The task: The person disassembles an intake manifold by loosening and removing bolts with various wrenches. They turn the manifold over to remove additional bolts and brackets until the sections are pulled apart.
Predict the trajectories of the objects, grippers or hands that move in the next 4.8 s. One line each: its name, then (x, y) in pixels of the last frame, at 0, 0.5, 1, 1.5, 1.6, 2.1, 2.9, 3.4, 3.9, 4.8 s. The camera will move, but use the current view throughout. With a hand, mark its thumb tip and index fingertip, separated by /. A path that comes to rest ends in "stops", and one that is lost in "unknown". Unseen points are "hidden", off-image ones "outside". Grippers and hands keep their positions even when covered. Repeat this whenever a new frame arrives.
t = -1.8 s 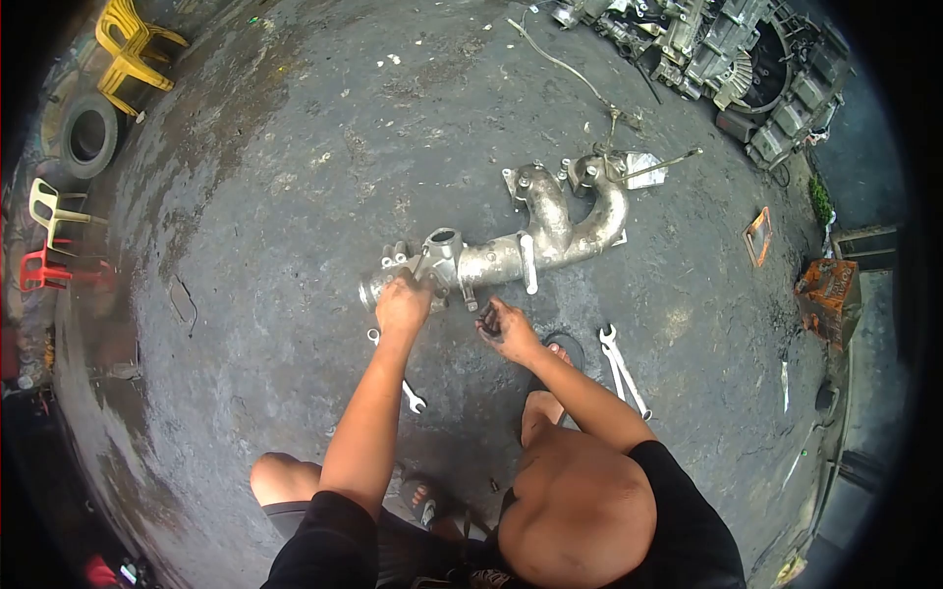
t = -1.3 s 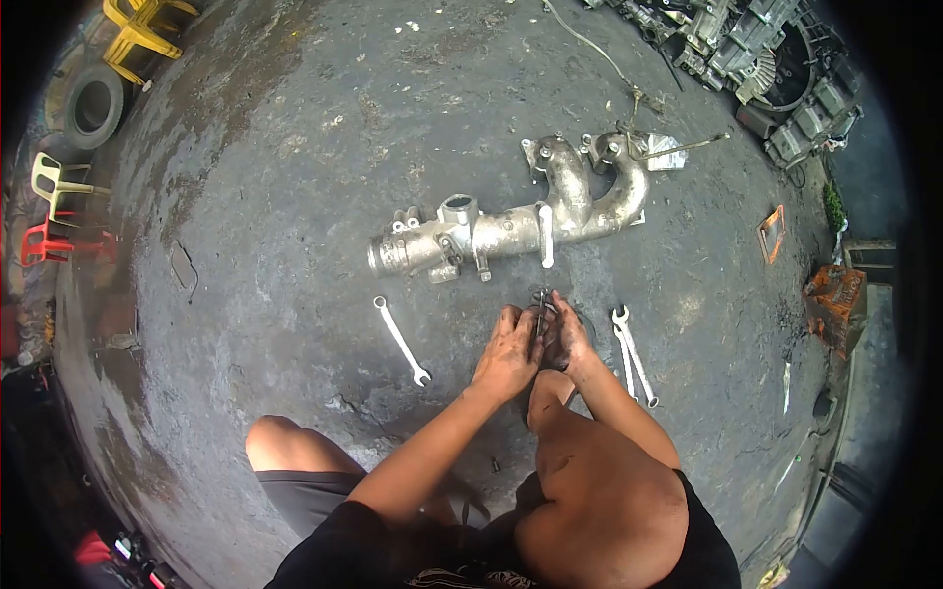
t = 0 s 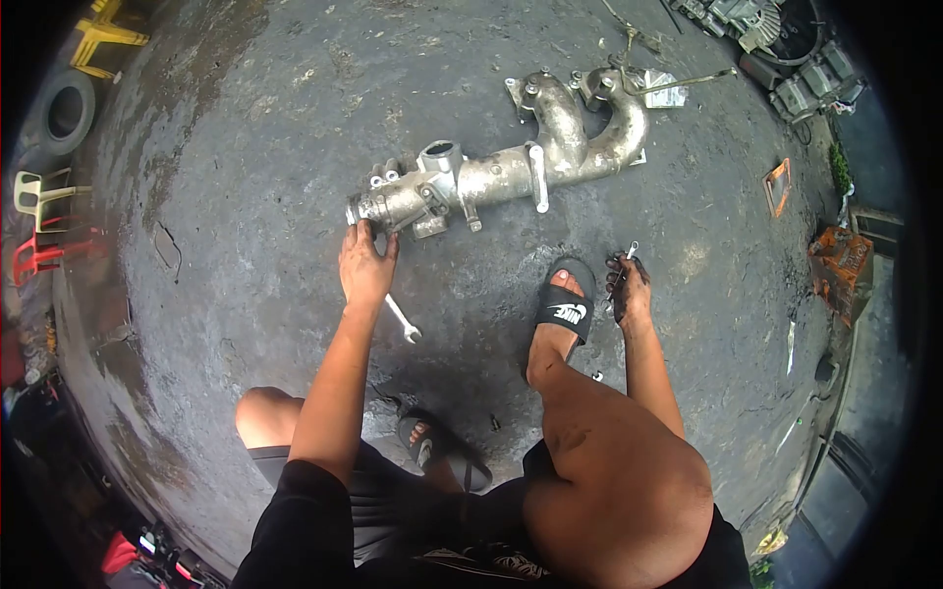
silver combination wrench: (396, 311) (396, 311) (368, 287) (340, 287) (334, 285) (330, 253) (468, 281) (529, 299) (529, 286) (471, 284)
large silver combination wrench: (639, 308) (639, 308) (628, 291) (630, 292) (628, 292) (629, 293) (631, 304) (653, 299) (645, 302) (643, 305)
small silver wrench: (629, 258) (579, 238) hidden hidden hidden hidden (623, 387) stops
left hand: (397, 234)/(377, 220) (394, 249)/(383, 253) (402, 314)/(385, 311) (341, 303)/(342, 315) (336, 293)/(334, 305) (329, 256)/(320, 254) (431, 303)/(426, 316) (469, 324)/(468, 328) (483, 317)/(495, 309) (477, 316)/(472, 306)
right hand: (622, 257)/(616, 254) (584, 247)/(579, 245) (626, 299)/(632, 298) (623, 294)/(629, 294) (618, 292)/(626, 290) (629, 303)/(635, 303) (631, 324)/(648, 313) (640, 325)/(654, 319) (626, 324)/(642, 325) (629, 318)/(640, 319)

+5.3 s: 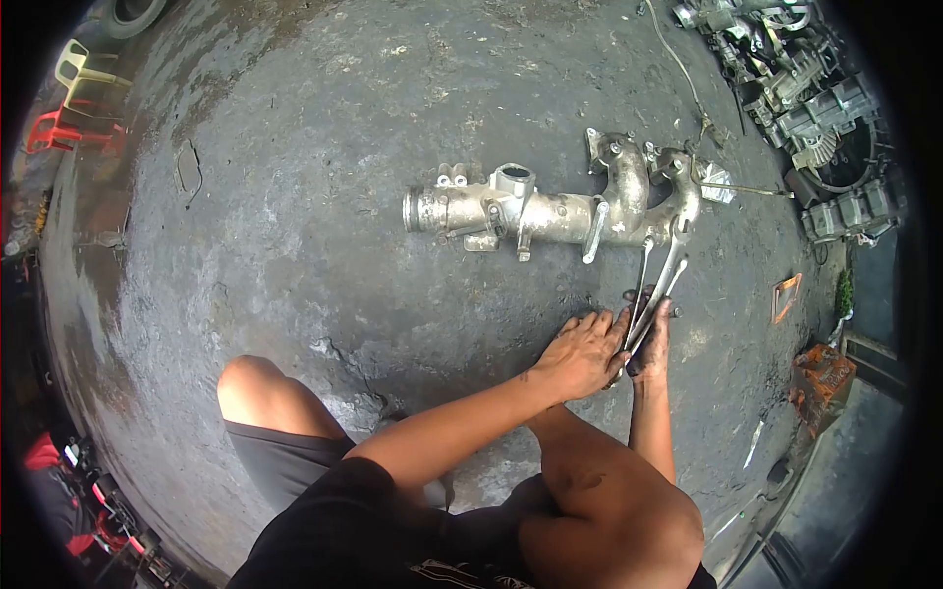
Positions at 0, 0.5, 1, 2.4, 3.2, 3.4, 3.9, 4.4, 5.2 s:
silver combination wrench: (638, 302) (638, 322) (624, 355) (615, 372) (539, 330) (482, 329) (448, 347) (458, 364) (458, 364)
large silver combination wrench: (660, 290) (649, 308) (635, 341) (622, 362) (546, 310) (546, 302) (524, 312) (492, 334) (515, 340)
medium silver combination wrench: (667, 292) (654, 308) hidden hidden (560, 319) (552, 316) (538, 307) (508, 323) (497, 335)
left hand: (622, 355)/(624, 315) (462, 239)/(459, 218) (461, 240)/(459, 223) (461, 243)/(429, 222) (535, 319)/(539, 316) (465, 311)/(475, 319) (475, 345)/(466, 336) (449, 344)/(470, 336) (495, 345)/(492, 322)
right hand: (650, 297)/(642, 292) (626, 324)/(632, 320) (616, 357)/(626, 354) (605, 383)/(619, 380) (565, 338)/(566, 321) (557, 330)/(564, 324) (543, 323)/(545, 328) (523, 335)/(522, 339) (514, 349)/(515, 327)

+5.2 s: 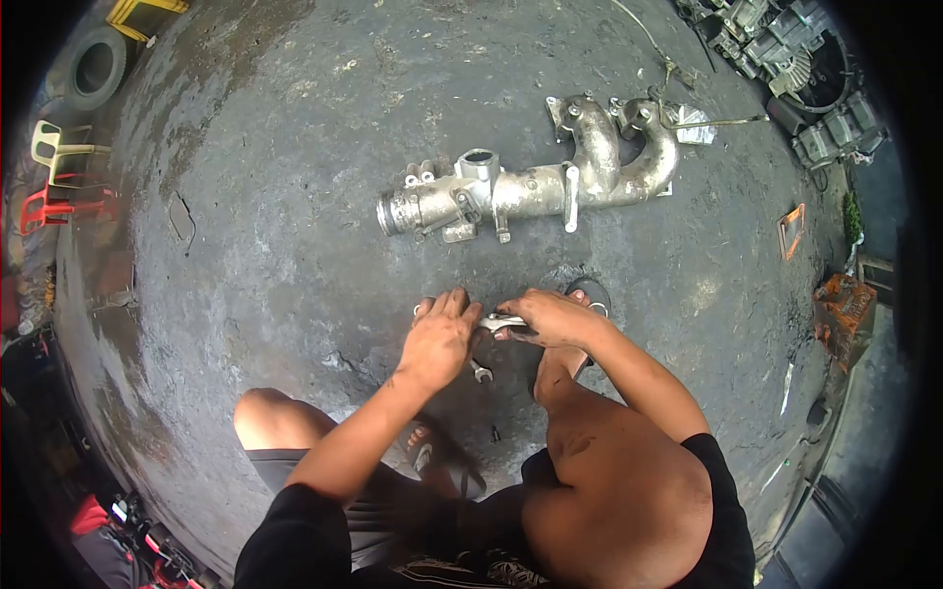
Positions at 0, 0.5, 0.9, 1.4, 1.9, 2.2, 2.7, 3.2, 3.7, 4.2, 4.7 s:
large silver combination wrench: (504, 322) (526, 315) (576, 306) (544, 334) (420, 345) (432, 373) (431, 306) (438, 324) (431, 359) (453, 344) (537, 302)
medium silver combination wrench: (483, 321) (417, 308) (406, 266) (423, 256) (411, 246) (419, 250) (413, 246) (405, 240) (399, 228) (384, 216) (490, 295)
left hand: (481, 331)/(474, 309) (393, 329)/(386, 325) (393, 287)/(388, 291) (398, 285)/(402, 287) (385, 280)/(403, 261) (389, 279)/(400, 263) (389, 276)/(397, 257) (384, 272)/(389, 250) (377, 260)/(383, 238) (368, 247)/(370, 221) (438, 284)/(424, 269)
right hand: (503, 331)/(503, 310) (539, 342)/(544, 311) (585, 333)/(585, 306) (532, 336)/(537, 330) (406, 316)/(400, 322) (441, 336)/(435, 338) (431, 293)/(422, 297) (437, 314)/(432, 321) (428, 324)/(425, 331) (459, 310)/(453, 318) (525, 319)/(533, 310)

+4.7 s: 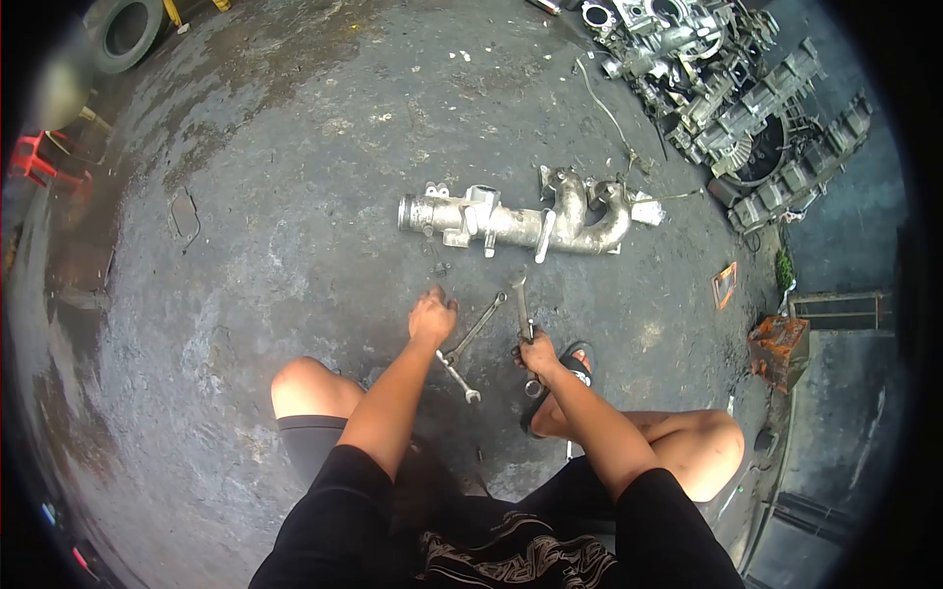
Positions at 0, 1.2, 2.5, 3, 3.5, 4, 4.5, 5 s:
large silver combination wrench: (525, 327) (495, 346) stops
left hand: (453, 303)/(438, 292) (432, 229)/(416, 235) (437, 227)/(411, 223) (435, 231)/(409, 230) (435, 225)/(419, 238) (433, 233)/(417, 238) (473, 258)/(468, 257) (482, 263)/(475, 254)
right hand: (517, 338)/(521, 333) (506, 207)/(500, 184) (503, 214)/(500, 186) (504, 213)/(501, 187) (504, 215)/(500, 186) (511, 214)/(501, 187) (478, 264)/(472, 236) (490, 265)/(482, 250)

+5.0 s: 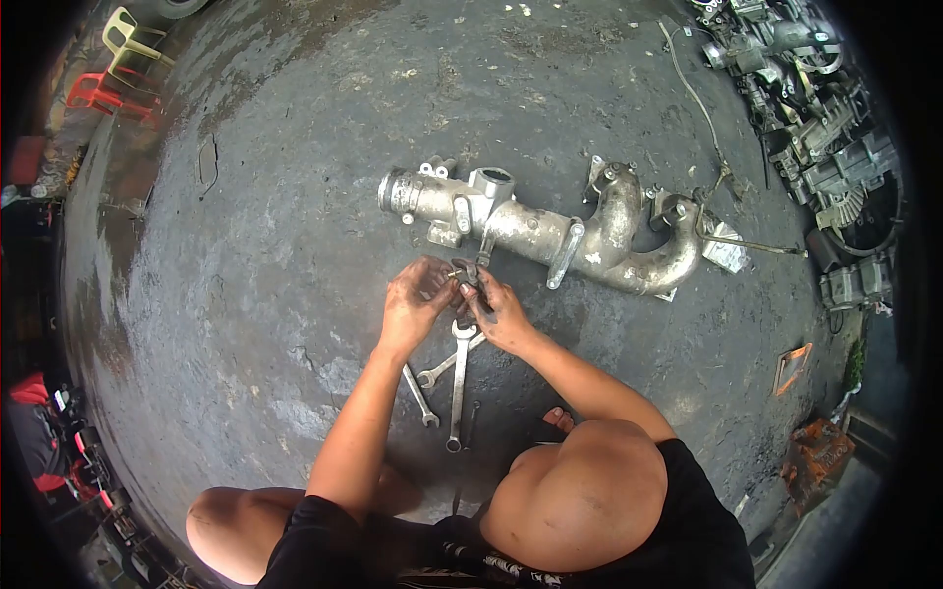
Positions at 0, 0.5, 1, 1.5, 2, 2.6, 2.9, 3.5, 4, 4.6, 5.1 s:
silver intake manifold: (539, 234) (539, 234) (539, 234) (539, 234) (539, 234) (558, 247) (545, 302) (726, 339) (898, 263) (738, 142) (738, 142)
silver combination wrench: (417, 392) (417, 392) (417, 392) (408, 374) (469, 376) (469, 376) (469, 376) (469, 376) (469, 376) (469, 376) hidden
large silver combination wrench: (458, 386) (458, 386) (458, 386) (458, 386) (458, 386) (458, 386) (458, 386) (458, 386) (458, 386) (458, 386) (478, 361)
left hand: (450, 285)/(444, 271) (409, 224)/(399, 225) (398, 321)/(388, 311) (415, 373)/(382, 360) (478, 341)/(468, 307) (531, 270)/(556, 211) (525, 333)/(551, 260) (700, 387)/(756, 318) (839, 347)/(851, 318) (424, 294)/(416, 289) (478, 386)/(453, 349)
right hand: (464, 289)/(461, 265) (483, 311)/(480, 307) (483, 325)/(481, 319) (474, 351)/(478, 334) (508, 372)/(522, 344) (675, 238)/(696, 256) (692, 288)/(695, 286) (843, 396)/(846, 397) unknown

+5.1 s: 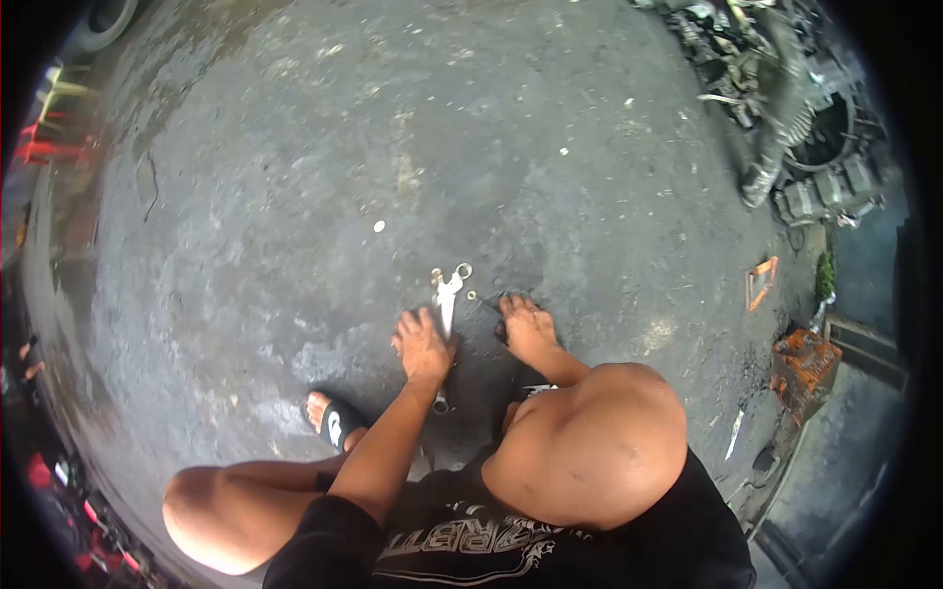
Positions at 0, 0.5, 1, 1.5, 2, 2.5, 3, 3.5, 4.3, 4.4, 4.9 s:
silver intake manifold: (781, 118) (781, 118) (781, 118) (781, 118) (781, 118) (654, 69) (637, 66) (688, 28) (830, 152) (836, 170) (852, 154)
large silver combination wrench: (446, 317) (438, 306) (424, 315) (662, 193) hidden outside outside hidden outside hidden hidden
dark hex key: (494, 308) (496, 295) (562, 269) (665, 231) hidden hidden hidden hidden hidden hidden hidden
left hand: (452, 341)/(419, 310) (442, 334)/(414, 307) (430, 330)/(418, 320) (594, 200)/(553, 245) unknown
right hand: (502, 331)/(503, 305) (504, 318)/(513, 299) (560, 286)/(570, 284) (703, 294)/(696, 278) unknown

